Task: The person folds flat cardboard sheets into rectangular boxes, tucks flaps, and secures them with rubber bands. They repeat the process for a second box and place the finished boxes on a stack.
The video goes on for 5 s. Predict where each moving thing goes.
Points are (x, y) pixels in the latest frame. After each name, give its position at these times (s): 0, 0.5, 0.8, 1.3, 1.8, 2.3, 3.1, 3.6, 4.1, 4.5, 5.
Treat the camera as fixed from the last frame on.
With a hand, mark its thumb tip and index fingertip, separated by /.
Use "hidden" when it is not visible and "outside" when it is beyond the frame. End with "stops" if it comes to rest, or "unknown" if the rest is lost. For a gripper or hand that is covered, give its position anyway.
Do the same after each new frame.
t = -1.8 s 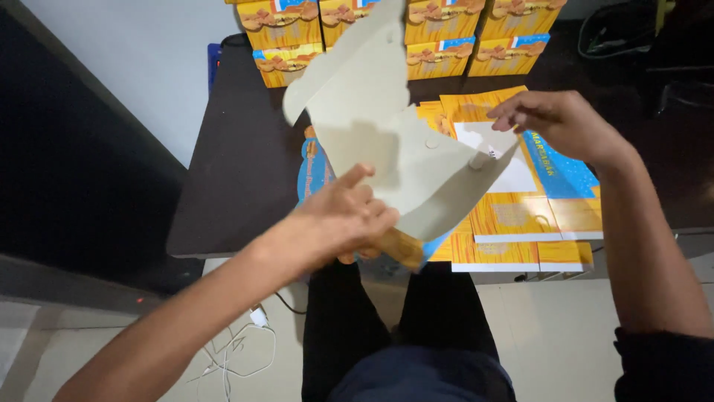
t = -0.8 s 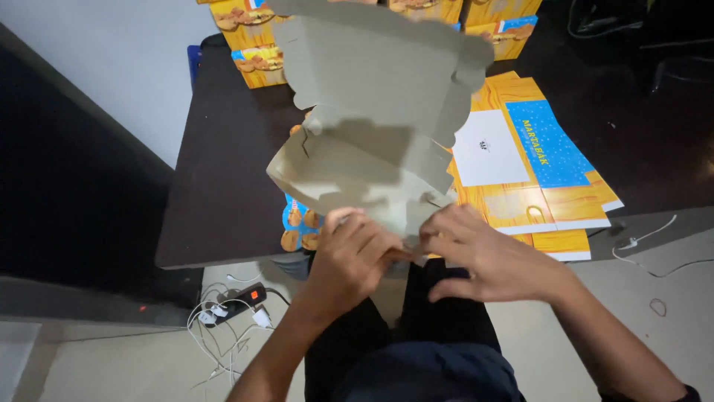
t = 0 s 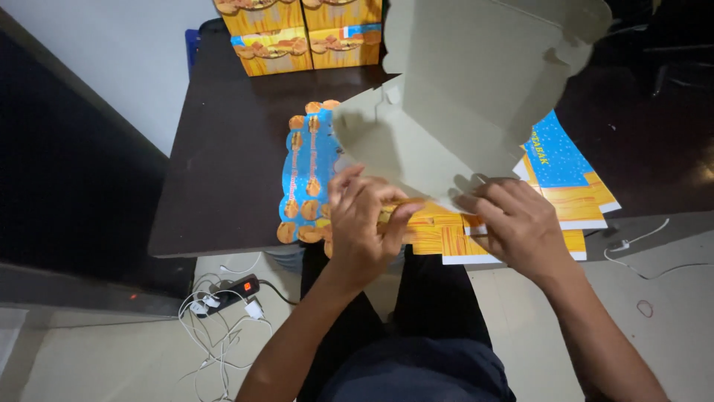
yellow and blue cardboard box: (452, 123) (474, 126) (469, 126) (480, 123) (480, 127) (479, 126) (482, 122) (480, 121) (479, 120) (477, 119) (464, 118)
left hand: (421, 204)/(403, 199) (435, 192)/(414, 190) (454, 187)/(452, 182) (446, 202)/(475, 181) (429, 214)/(466, 171) (432, 216)/(466, 172) (440, 234)/(479, 181) (437, 225)/(480, 175) (439, 221)/(481, 182) (440, 226)/(482, 186) (467, 242)/(476, 185)
right hand: (484, 204)/(461, 205) (491, 214)/(473, 205) (469, 223)/(461, 211) (457, 216)/(460, 220) (453, 213)/(457, 215) (460, 208)/(461, 220) (461, 221)/(468, 224) (458, 217)/(464, 210) (463, 222)/(466, 218) (463, 222)/(464, 218) (451, 242)/(459, 220)

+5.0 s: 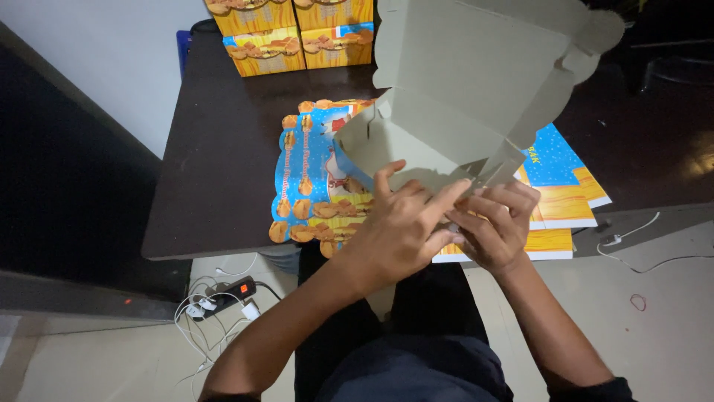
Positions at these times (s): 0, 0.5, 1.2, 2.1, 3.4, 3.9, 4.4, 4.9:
yellow and blue cardboard box: (455, 115) (443, 117) (438, 113) (425, 111) (461, 116) (459, 116) (460, 118) (456, 121)
left hand: (460, 237)/(468, 181) (421, 233)/(433, 192) (399, 202)/(407, 189) (369, 177)/(366, 183) (406, 192)/(430, 192) (429, 204)/(443, 205) (441, 205)/(459, 186) (444, 215)/(459, 216)
right hand: (444, 238)/(451, 216) (434, 211)/(442, 216) (435, 195)/(450, 183) (480, 158)/(452, 162) (463, 196)/(471, 192) (467, 181)/(473, 178) (484, 192)/(487, 183) (463, 197)/(470, 188)

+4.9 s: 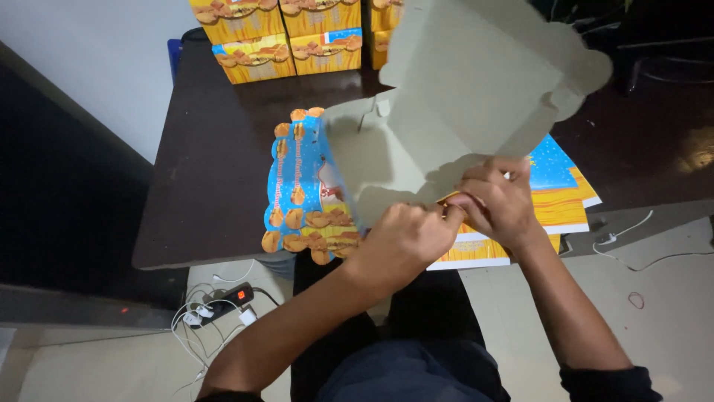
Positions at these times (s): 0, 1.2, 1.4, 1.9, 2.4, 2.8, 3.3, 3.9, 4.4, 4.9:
yellow and blue cardboard box: (441, 123) (387, 125) (394, 126) (380, 134) (383, 127) (377, 116) (380, 102) (378, 103) (386, 104) (389, 102)
left hand: (432, 217)/(447, 217) (411, 189)/(423, 151) (415, 188)/(425, 154) (406, 193)/(420, 179) (418, 183)/(428, 171) (413, 168)/(422, 148) (407, 150)/(420, 136) (413, 150)/(433, 130) (423, 160)/(424, 157) (423, 171)/(432, 160)
right hand: (451, 199)/(458, 188) (417, 209)/(415, 202) (416, 207)/(412, 204) (430, 207)/(435, 208) (434, 191)/(436, 187) (426, 165)/(435, 173) (428, 158)/(435, 157) (422, 145)/(429, 145) (429, 151)/(433, 149) (420, 187)/(428, 146)

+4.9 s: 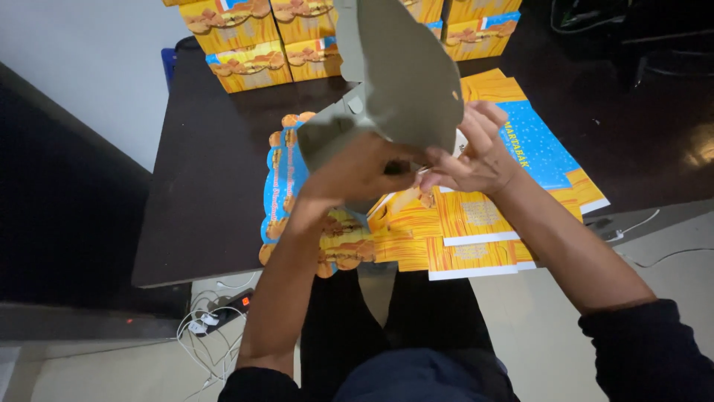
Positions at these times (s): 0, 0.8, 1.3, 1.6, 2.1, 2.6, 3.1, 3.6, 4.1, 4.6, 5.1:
yellow and blue cardboard box: (385, 106) (381, 107) (416, 79) (387, 74) (315, 82) (299, 84) (306, 70) (314, 64) stops
left hand: (421, 177)/(431, 165) (420, 147)/(423, 157) (412, 78)/(432, 88) (475, 42)/(477, 61) (344, 21)/(366, 75) (358, 32)/outside (375, 38)/(381, 31) (385, 47)/(384, 20) (376, 45)/(371, 15) (385, 55)/(378, 39) (383, 57)/(379, 44)
right hand: (418, 193)/(426, 151) (431, 186)/(433, 127) (482, 86)/(508, 70) (470, 44)/(487, 40) (393, 103)/(374, 60) (382, 50)/(387, 42) (404, 37)/(410, 36) (394, 38)/(403, 38) (389, 38)/(396, 35) (389, 33)/(401, 39) (383, 47)/(392, 45)

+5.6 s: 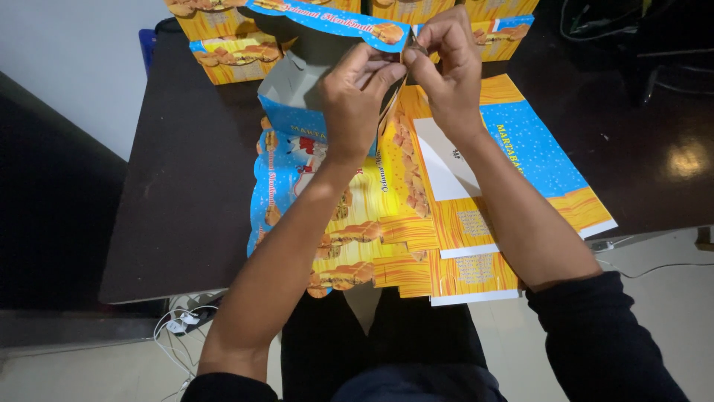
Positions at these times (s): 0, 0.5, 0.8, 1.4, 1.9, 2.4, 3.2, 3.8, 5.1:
yellow and blue cardboard box: (329, 69) (326, 70) (324, 70) (326, 72) (326, 70) (323, 71) (320, 77) (319, 75) (353, 70)
left hand: (404, 66)/(399, 58) (391, 62)/(390, 61) (392, 61)/(392, 56) (399, 65)/(397, 63) (401, 65)/(396, 55) (402, 66)/(399, 59) (395, 60)/(389, 58) (382, 62)/(381, 59) (425, 71)/(416, 46)
right hand: (409, 47)/(421, 49) (402, 48)/(413, 51) (402, 51)/(412, 51) (406, 52)/(416, 53) (404, 53)/(413, 51) (403, 54)/(418, 51) (399, 57)/(422, 47) (380, 73)/(385, 52) (437, 50)/(433, 16)

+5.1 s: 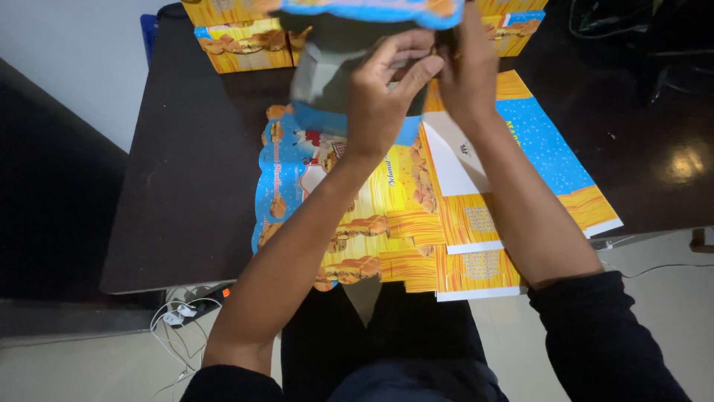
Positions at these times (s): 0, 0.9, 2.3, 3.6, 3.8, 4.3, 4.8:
yellow and blue cardboard box: (363, 61) (458, 165) (376, 55) (329, 65) (330, 58) stops
left hand: (438, 63)/(429, 37) (423, 103)/(490, 38) (446, 52)/(421, 16) (395, 44)/(388, 61) (395, 44)/(388, 57) (385, 48)/(378, 68) (386, 43)/(387, 71)
right hand: (448, 43)/(445, 8) (436, 62)/(431, 55) (452, 55)/(460, 42) (400, 56)/(410, 76) (401, 57)/(406, 69) (389, 67)/(399, 79) (396, 64)/(401, 76)

